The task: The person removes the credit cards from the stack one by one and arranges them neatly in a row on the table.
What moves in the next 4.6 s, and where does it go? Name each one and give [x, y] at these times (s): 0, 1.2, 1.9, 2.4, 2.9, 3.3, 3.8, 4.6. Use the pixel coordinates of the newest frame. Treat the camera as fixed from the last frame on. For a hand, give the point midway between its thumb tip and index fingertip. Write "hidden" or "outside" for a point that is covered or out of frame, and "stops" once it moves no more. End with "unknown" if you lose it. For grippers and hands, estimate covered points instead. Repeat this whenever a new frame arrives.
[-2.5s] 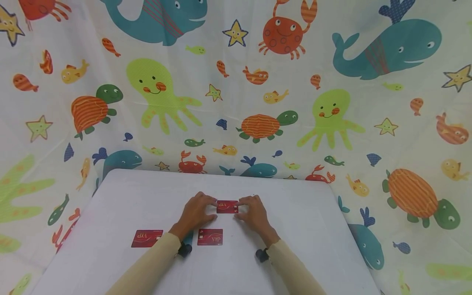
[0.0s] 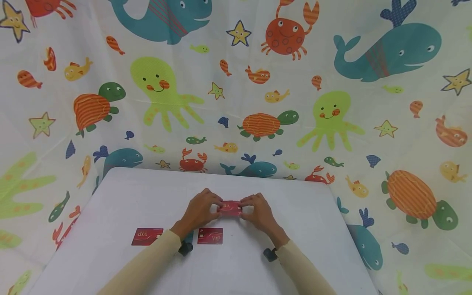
red VIP card: [231, 208] [235, 223] [236, 232] [237, 235] stops
left hand: [219, 211] [222, 225] [225, 235] [226, 238] [227, 237] [226, 237] [223, 229] [218, 217]
right hand: [234, 209] [239, 224] [241, 233] [242, 237] [242, 237] [242, 236] [241, 227] [237, 215]

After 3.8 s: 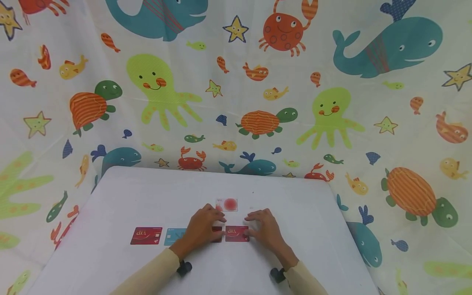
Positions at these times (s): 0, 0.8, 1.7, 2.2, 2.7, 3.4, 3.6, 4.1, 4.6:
left hand: [222, 227] [216, 215] [216, 209] [216, 208] [215, 207] [215, 208] [215, 207] [217, 207] [221, 209]
right hand: [240, 225] [236, 213] [231, 207] [229, 206] [228, 206] [228, 206] [229, 206] [231, 206] [235, 208]

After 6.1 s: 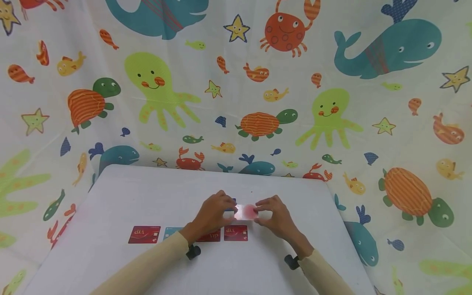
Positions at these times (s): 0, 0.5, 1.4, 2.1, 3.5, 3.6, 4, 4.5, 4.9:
white card with red circle: [246, 212] [249, 214] [258, 220] [262, 227] [265, 232] stops
left hand: [233, 216] [237, 218] [246, 224] [250, 229] stops
right hand: [249, 215] [252, 218] [262, 224] [266, 230] [270, 235] [270, 235] [270, 234] [268, 233] [266, 228]

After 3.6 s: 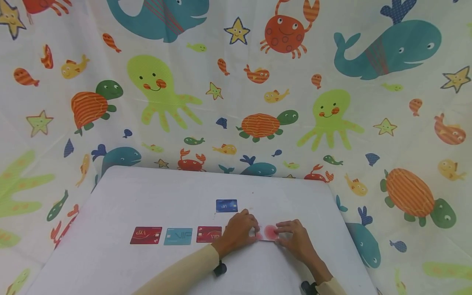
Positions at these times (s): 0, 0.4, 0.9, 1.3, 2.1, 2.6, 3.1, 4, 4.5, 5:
dark blue VIP card: [226, 206] [226, 206] [226, 206] [226, 206] [226, 206] [226, 206] [226, 206] [226, 206] [226, 206] [217, 192]
left hand: [257, 234] [257, 234] [256, 233] [254, 232] [244, 229] [237, 226] [231, 224] [221, 218] [217, 211] [215, 202]
right hand: [271, 236] [271, 235] [269, 234] [267, 229] [260, 224] [254, 222] [249, 220] [242, 218] [237, 212] [232, 202]

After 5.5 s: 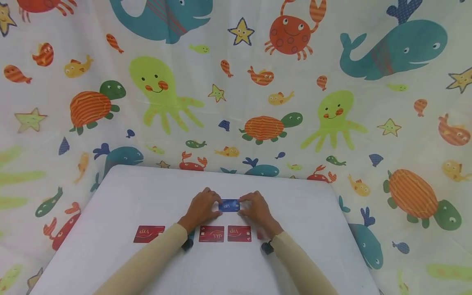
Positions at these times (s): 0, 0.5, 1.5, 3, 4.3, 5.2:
dark blue VIP card: [229, 205] [229, 211] [228, 212] [231, 214] [241, 219] [252, 221]
left hand: [219, 209] [219, 214] [219, 214] [220, 217] [230, 221] [241, 223]
right hand: [234, 207] [232, 211] [230, 211] [233, 216] [244, 221] [255, 224]

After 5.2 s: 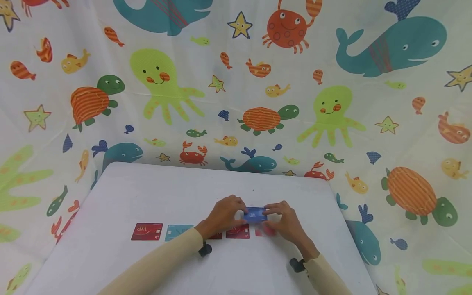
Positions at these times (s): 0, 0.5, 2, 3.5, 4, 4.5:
dark blue VIP card: [255, 215] [259, 215] [271, 220] [283, 224] [286, 224] [289, 225]
left hand: [244, 217] [248, 218] [261, 223] [274, 226] [277, 227] [280, 229]
right hand: [258, 218] [262, 219] [275, 224] [287, 228] [290, 228] [293, 229]

